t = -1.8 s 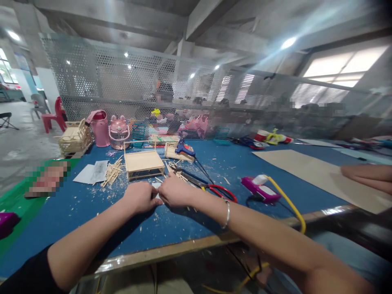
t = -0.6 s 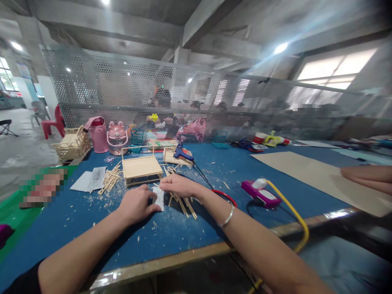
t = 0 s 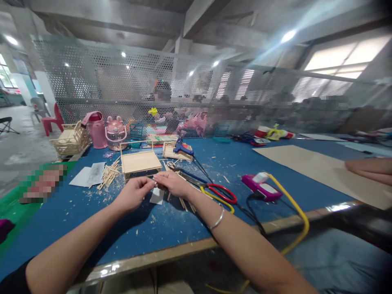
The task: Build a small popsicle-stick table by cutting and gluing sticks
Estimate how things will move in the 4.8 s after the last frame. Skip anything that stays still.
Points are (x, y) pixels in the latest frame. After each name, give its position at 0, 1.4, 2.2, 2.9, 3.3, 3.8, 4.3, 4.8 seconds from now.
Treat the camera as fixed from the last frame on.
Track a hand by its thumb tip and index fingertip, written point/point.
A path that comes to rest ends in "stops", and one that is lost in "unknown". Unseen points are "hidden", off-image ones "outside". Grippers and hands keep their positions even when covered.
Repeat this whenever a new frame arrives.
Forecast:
short wooden stick: hidden hidden hidden hidden hidden (147, 192) (148, 188) (150, 184)
left hand: (155, 181)/(156, 190) (156, 202)/(151, 198) (156, 201)/(151, 197) (158, 187)/(158, 187) (151, 177)/(154, 184) (145, 173)/(156, 177) (137, 167)/(156, 176) (153, 186)/(156, 181)
right hand: (153, 176)/(159, 187) (158, 194)/(161, 197) (159, 194)/(160, 199) (157, 178)/(153, 182) (157, 178)/(154, 180) (150, 188)/(147, 190) (148, 195)/(146, 192) (156, 181)/(158, 182)

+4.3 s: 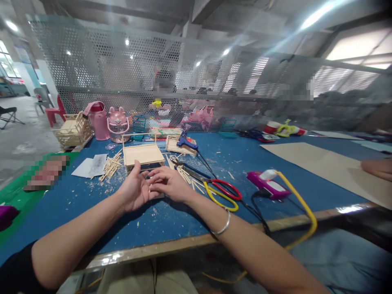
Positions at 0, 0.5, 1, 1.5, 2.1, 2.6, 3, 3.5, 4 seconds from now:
short wooden stick: (154, 175) (158, 173) (158, 172) (156, 172) (154, 172) (154, 172) (127, 155) (126, 159) (127, 159)
short wooden stick: (151, 181) (153, 177) (156, 177) hidden hidden (149, 173) (121, 160) (124, 163) (126, 163)
left hand: (140, 160)/(159, 170) (156, 180)/(158, 174) (159, 175)/(161, 184) (159, 174)/(162, 178) (159, 174)/(150, 159) (153, 174)/(151, 159) (121, 164)/(122, 163) (128, 164)/(129, 161) (126, 162)/(128, 164)
right hand: (150, 188)/(148, 185) (159, 174)/(161, 175) (158, 169)/(154, 171) (156, 177)/(153, 168) (153, 180)/(150, 170) (157, 171)/(155, 173) (128, 155)/(128, 156) (124, 158)/(123, 159) (128, 155)/(127, 156)

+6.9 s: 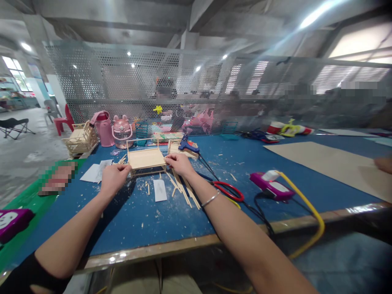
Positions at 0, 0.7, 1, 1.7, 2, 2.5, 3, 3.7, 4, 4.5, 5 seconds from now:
short wooden stick: (165, 161) (165, 161) (165, 160) (167, 161) (167, 160) (166, 160) (166, 161) (165, 160) (171, 154) (150, 170) (147, 172)
short wooden stick: (130, 168) (130, 167) (130, 167) (131, 168) (131, 168) (131, 167) (131, 167) (131, 167) (131, 167) (146, 170) (149, 176)
left hand: (129, 166)/(129, 168) (130, 166)/(131, 169) (130, 166)/(131, 168) (131, 166)/(132, 169) (131, 166)/(132, 169) (130, 166)/(132, 170) (130, 166)/(131, 169) (130, 166)/(131, 169) (130, 166)/(131, 169) (151, 172)/(150, 176) (151, 176)/(150, 181)
right hand: (165, 160)/(163, 161) (165, 159)/(163, 161) (165, 159)/(163, 162) (166, 160)/(164, 161) (166, 159)/(164, 162) (166, 159)/(165, 163) (166, 159)/(165, 163) (165, 159)/(165, 163) (172, 151)/(173, 154) (149, 168)/(150, 169) (147, 170)/(148, 171)

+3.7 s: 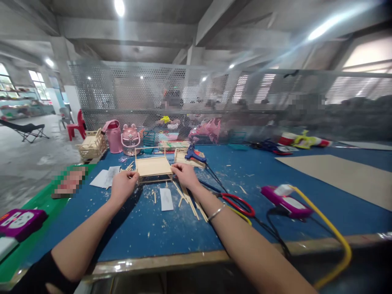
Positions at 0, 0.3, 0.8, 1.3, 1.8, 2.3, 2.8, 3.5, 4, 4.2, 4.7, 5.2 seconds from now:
short wooden stick: (171, 169) (177, 164) (156, 179) (154, 180) (157, 181) (154, 178) (153, 180) (152, 179) (155, 177) (154, 178) (155, 181) (156, 185)
short wooden stick: (138, 175) (138, 175) (153, 179) (155, 184) (156, 184) hidden hidden hidden (154, 177) (153, 178) (153, 182) (156, 183)
left hand: (137, 174)/(138, 177) (137, 174)/(138, 176) (157, 181)/(157, 185) (158, 184)/(156, 190) (158, 186)/(159, 190) (156, 179)/(155, 186) (156, 180)/(156, 185) (154, 178)/(155, 180) (147, 170)/(153, 176) (152, 176)/(154, 179) (155, 181)/(155, 185) (157, 182)/(154, 180)
right hand: (171, 168)/(171, 172) (179, 160)/(179, 163) (156, 177)/(156, 178) (154, 179)/(155, 179) (157, 180)/(159, 181) (152, 186)/(151, 173) (153, 183)/(151, 180) (152, 185)/(149, 171) (152, 183)/(151, 175) (152, 185)/(151, 176) (168, 176)/(164, 160) (199, 185)/(198, 188)

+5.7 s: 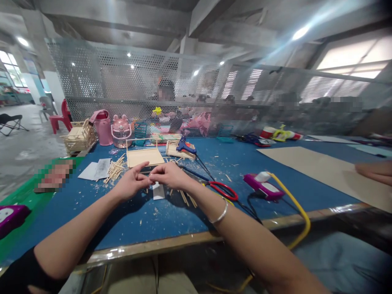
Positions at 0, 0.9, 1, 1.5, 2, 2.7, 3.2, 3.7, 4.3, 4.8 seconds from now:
short wooden stick: (150, 177) (156, 187) (156, 188) (156, 189) (156, 190) (158, 187) (155, 188) (155, 181) stops
left hand: (154, 182)/(149, 163) (156, 196)/(159, 171) (157, 197)/(160, 172) (157, 195)/(158, 173) (156, 194)/(161, 176) (159, 193)/(160, 177) (158, 194)/(159, 175) (157, 187)/(156, 190) (159, 186)/(157, 196) (159, 183)/(158, 193)
right hand: (150, 177)/(149, 181) (159, 191)/(160, 194) (159, 192)/(160, 194) (160, 191)/(160, 195) (157, 195)/(159, 196) (161, 188)/(159, 191) (158, 190)/(156, 193) (155, 181)/(156, 181) (155, 180)/(154, 181) (154, 186)/(151, 178)

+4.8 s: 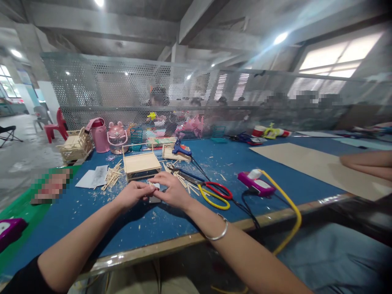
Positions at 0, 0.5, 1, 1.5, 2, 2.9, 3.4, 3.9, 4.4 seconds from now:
short wooden stick: (152, 186) (153, 185) (152, 183) (151, 182) (155, 178) (151, 191) hidden hidden hidden
left hand: (156, 187)/(155, 197) (154, 184)/(145, 168) (156, 184)/(145, 169) (153, 182)/(145, 169) (155, 184)/(143, 166) (147, 186)/(147, 172) (154, 195)/(152, 172) (153, 196)/(153, 172) (152, 200)/(153, 172)
right hand: (151, 190)/(147, 183) (150, 190)/(149, 180) (149, 192)/(147, 180) (151, 190)/(148, 179) (158, 180)/(151, 175) (154, 192)/(152, 196) (154, 193)/(152, 196) (155, 194)/(153, 197) (156, 193)/(156, 196)

